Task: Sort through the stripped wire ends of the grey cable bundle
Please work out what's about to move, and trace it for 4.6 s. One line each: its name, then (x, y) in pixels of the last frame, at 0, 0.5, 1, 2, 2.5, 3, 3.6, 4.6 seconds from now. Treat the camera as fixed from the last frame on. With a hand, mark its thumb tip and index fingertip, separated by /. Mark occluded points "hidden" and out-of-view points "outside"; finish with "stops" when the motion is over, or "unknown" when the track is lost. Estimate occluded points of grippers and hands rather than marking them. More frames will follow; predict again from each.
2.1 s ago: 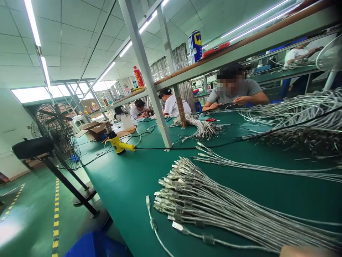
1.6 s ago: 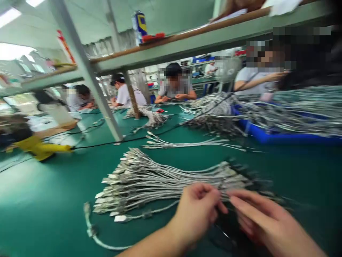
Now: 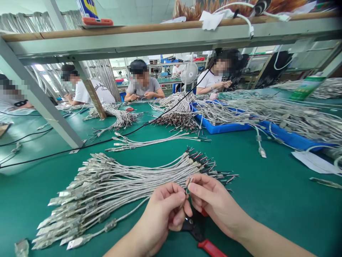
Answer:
grey USB cable with stripped wire ends: (186, 188) (185, 189) (187, 190) (121, 246) (123, 242) (117, 250) (187, 190) (125, 247)
left hand: (186, 192)/(184, 199) (184, 192)/(179, 196) (192, 194)/(185, 195) (193, 198)/(188, 198) (191, 199)/(188, 200) (193, 195)/(188, 198) (190, 191)/(186, 198) (191, 192)/(188, 196)
right hand: (187, 183)/(189, 187) (191, 182)/(189, 185) (188, 185)/(189, 188) (189, 191)/(192, 195) (194, 193)/(192, 198) (189, 188)/(194, 194) (186, 185)/(190, 195) (189, 188)/(190, 193)

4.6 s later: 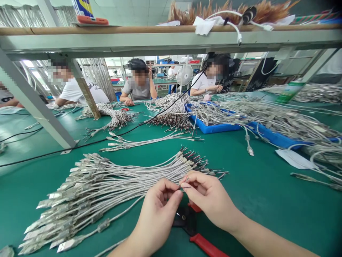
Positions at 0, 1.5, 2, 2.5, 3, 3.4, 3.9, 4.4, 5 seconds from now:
grey USB cable with stripped wire ends: (119, 243) (179, 183) (178, 183) (177, 184) (125, 245) (180, 184) (178, 182) (178, 184) (160, 234)
left hand: (183, 189)/(181, 193) (181, 183)/(178, 195) (178, 184)/(176, 191) (178, 185)/(174, 192) (182, 188)/(179, 195) (180, 184)/(179, 194) stops
right hand: (182, 185)/(183, 189) (178, 180)/(181, 190) (180, 180)/(183, 192) (179, 180)/(179, 186) (182, 189)/(182, 192) (182, 183)/(183, 188) (179, 182)/(183, 189) (180, 181)/(180, 187) (174, 190)/(171, 193)

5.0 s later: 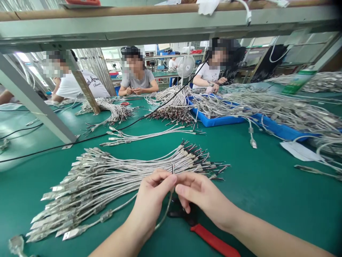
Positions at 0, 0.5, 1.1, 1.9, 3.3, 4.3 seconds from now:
grey USB cable with stripped wire ends: (159, 225) (147, 240) (151, 239) (125, 231) (181, 215) (121, 239)
left hand: (177, 176)/(176, 186) (173, 173)/(169, 181) (178, 177)/(175, 186) (183, 176)/(179, 189) unknown
right hand: (174, 182)/(171, 186) (170, 194)/(171, 203) (173, 185)/(173, 191) (185, 167)/(187, 176) (180, 174)/(179, 183) (184, 178)/(183, 183)

